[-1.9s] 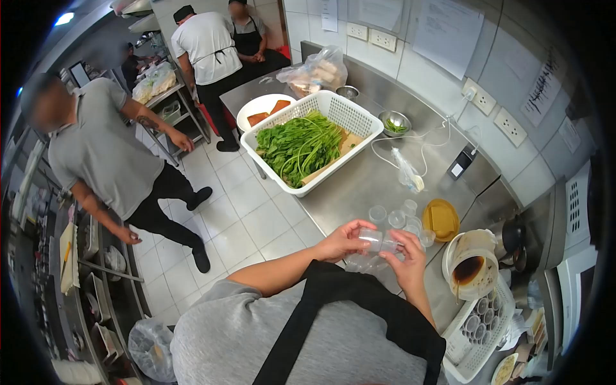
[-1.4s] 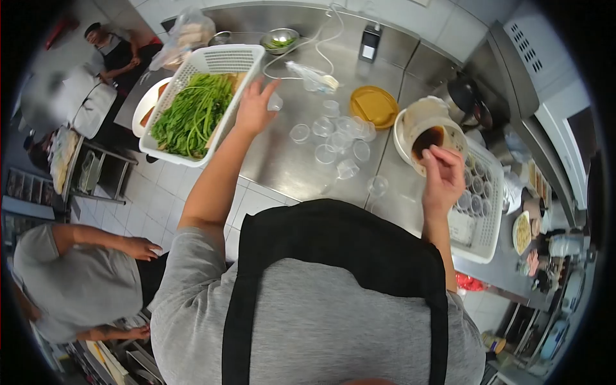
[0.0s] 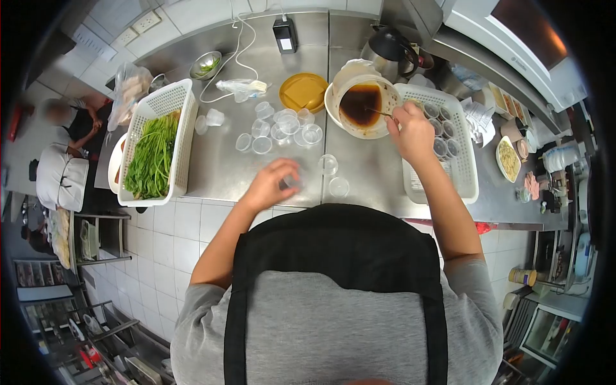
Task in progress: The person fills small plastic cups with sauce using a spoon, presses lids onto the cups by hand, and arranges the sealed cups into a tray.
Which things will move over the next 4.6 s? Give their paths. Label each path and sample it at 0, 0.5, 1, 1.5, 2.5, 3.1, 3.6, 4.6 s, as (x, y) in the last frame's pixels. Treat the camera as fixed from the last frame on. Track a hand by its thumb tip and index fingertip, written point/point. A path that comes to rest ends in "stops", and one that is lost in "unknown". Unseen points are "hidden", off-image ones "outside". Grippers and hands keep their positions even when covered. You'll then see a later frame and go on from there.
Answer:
long metal spoon: (379, 113) (389, 106) (383, 117) (387, 118) (372, 121) (365, 114) (371, 109) (412, 109)
small clear cup with hinged lid: (289, 181) (329, 187) (307, 184) (287, 181) (282, 189) (281, 175) (284, 166) (364, 121)
left hand: (296, 189)/(293, 183) (320, 199)/(334, 186) (335, 200)/(338, 191) (283, 188)/(292, 178) (295, 186)/(293, 177) (292, 183)/(291, 167) (295, 180)/(286, 159) (370, 132)/(355, 86)
right hand: (389, 119)/(397, 121) (401, 118)/(409, 122) (390, 121)/(398, 124) (391, 122)/(404, 127) (378, 126)/(389, 136) (380, 117)/(382, 131) (393, 111)/(391, 122) (457, 105)/(462, 119)

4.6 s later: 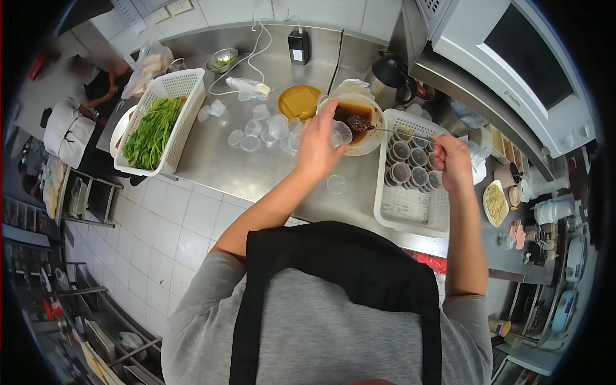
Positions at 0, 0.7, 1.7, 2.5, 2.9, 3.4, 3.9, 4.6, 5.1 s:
long metal spoon: (390, 131) (380, 123) (395, 118) (365, 119) (365, 126) (357, 136) (348, 134) (344, 127) (353, 128)
small clear cup with hinged lid: (339, 135) (349, 119) (290, 139) (203, 156) stops
small clear cup with hinged lid: (334, 182) (334, 182) (334, 182) (334, 182) (303, 168) (267, 155) (262, 144) (263, 143) (312, 124)
left hand: (345, 147)/(335, 100) (359, 135)/(326, 83) (298, 150)/(254, 110) (283, 180)/(291, 161) (295, 177)/(304, 154) (267, 167)/(258, 138) (265, 155)/(254, 128) (269, 157)/(256, 129) (312, 141)/(303, 113)
right hand: (437, 132)/(440, 147) (418, 141)/(430, 139) (441, 138)/(447, 148) (378, 131)/(385, 136) (375, 135)/(383, 141) (368, 144)/(372, 155) (356, 145)/(358, 158) (357, 143)/(351, 154) (382, 144)/(381, 155)

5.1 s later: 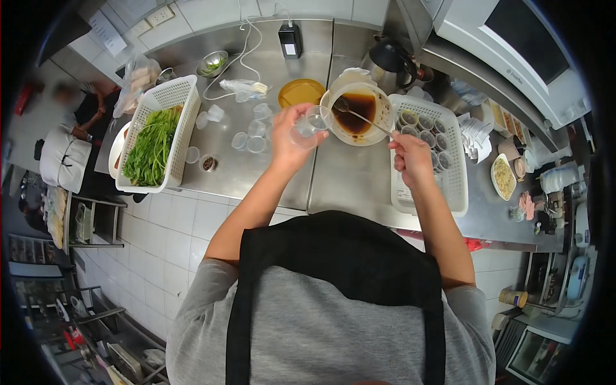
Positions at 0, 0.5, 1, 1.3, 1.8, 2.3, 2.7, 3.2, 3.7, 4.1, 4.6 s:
long metal spoon: (364, 118) (406, 114) (378, 121) (379, 116) (377, 110) (352, 113) (358, 112) (389, 117) (401, 114) (375, 122) (369, 94)
small clear cup with hinged lid: (318, 118) (353, 118) (353, 115) (353, 112) (320, 128) (308, 130) (309, 128) (337, 124) (357, 114) (343, 116) (297, 128)
left hand: (324, 135)/(311, 108) (355, 134)/(346, 106) (354, 134)/(340, 108) (355, 131)/(338, 104) (325, 143)/(309, 118) (312, 146)/(297, 119) (315, 144)/(299, 119) (341, 140)/(328, 114) (359, 134)/(346, 106) (346, 136)/(330, 108) (303, 145)/(281, 122)
right hand: (394, 131)/(395, 142) (453, 119)/(457, 131) (418, 134)/(436, 140) (425, 138)/(444, 146) (390, 122)/(398, 127) (367, 117)/(371, 130) (384, 118)/(382, 128) (428, 124)/(429, 134) (441, 112)/(450, 126) (416, 133)/(432, 136) (429, 90)/(436, 105)

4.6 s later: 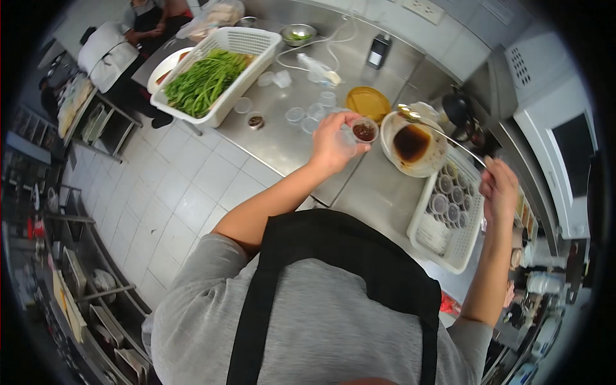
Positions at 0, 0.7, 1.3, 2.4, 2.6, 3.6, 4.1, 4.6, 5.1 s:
long metal spoon: (443, 136) (415, 162) hidden hidden hidden hidden hidden hidden hidden
small clear cup with hinged lid: (363, 131) (290, 129) stops
white microwave door: (570, 159) (570, 159) (570, 159) (577, 214) (579, 219) (583, 220) (573, 158) stops
white paper bowl of noodles: hidden hidden hidden hidden (587, 179) (505, 348) outside outside outside
left hand: (366, 148)/(357, 118) (282, 155)/(263, 135) (314, 121)/(310, 93) (497, 330)/(516, 348) (479, 338)/(497, 349) (524, 299)/(543, 306) (499, 320)/(508, 318) outside outside
right hand: (490, 158)/(490, 172) (420, 173)/(428, 189) (575, 248)/(583, 252) unknown

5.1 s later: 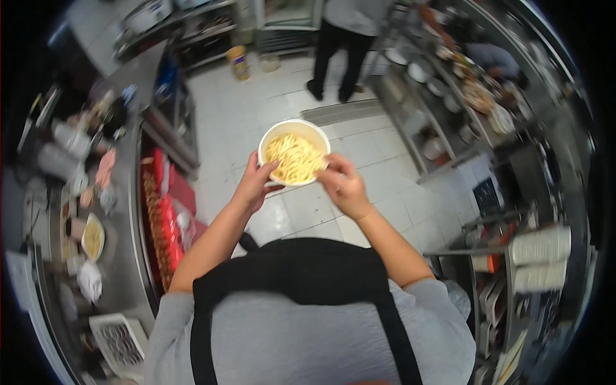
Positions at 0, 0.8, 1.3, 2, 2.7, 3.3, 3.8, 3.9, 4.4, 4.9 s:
white paper bowl of noodles: (295, 153) (137, 150) (105, 152) (107, 157) (103, 167) stops
left hand: (276, 159)/(269, 148) (125, 157)/(124, 163) (153, 182)/(154, 186) (207, 268)/(208, 273) (173, 267)/(175, 266) (132, 270)/(133, 266) (144, 317)/(145, 313) (145, 321)/(147, 318) (136, 312)/(138, 310) (108, 259)/(110, 260)
right hand: (322, 181)/(318, 173) (206, 132)/(200, 122) (181, 119)/(180, 116) (113, 149)/(115, 144) (84, 119)/(81, 112) unknown

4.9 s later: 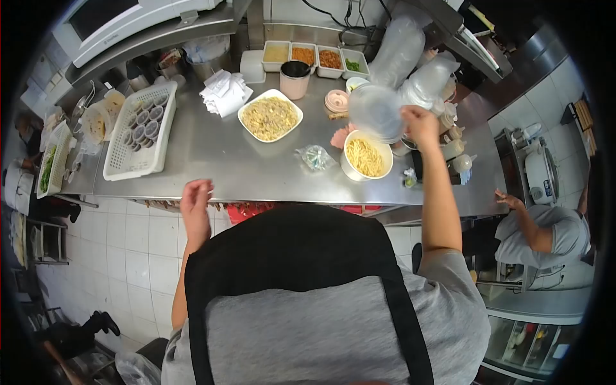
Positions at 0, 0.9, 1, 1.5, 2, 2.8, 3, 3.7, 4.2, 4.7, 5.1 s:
long metal spoon: hidden hidden hidden hidden hidden hidden hidden hidden (92, 140) (87, 128) (92, 120)
small clear cup with hinged lid: hidden hidden hidden hidden hidden hidden hidden (64, 161) (72, 150) (60, 163) (57, 172)
large clear round lid: (376, 113) (360, 136) (360, 135) (374, 138) (379, 141) (360, 155) (360, 155) hidden hidden hidden hidden
left hand: (205, 185)/(207, 182) (319, 167)/(295, 155) (314, 172)/(293, 160) (316, 180)/(297, 166) (315, 181)/(301, 168) (190, 288)/(181, 285) (152, 310)/(146, 308) (91, 234)/(91, 234) (88, 157)/(87, 153) (76, 166)/(76, 164) (76, 189)/(74, 186)
right hand: (403, 111)/(402, 111) (385, 135)/(387, 132) (385, 135)/(388, 131) (399, 145)/(403, 140) (401, 153)/(404, 146) (199, 222)/(192, 213) (136, 258)/(130, 253) (88, 162)/(86, 157) (94, 149)/(91, 143) (89, 129)/(88, 126) (96, 125)/(93, 123)

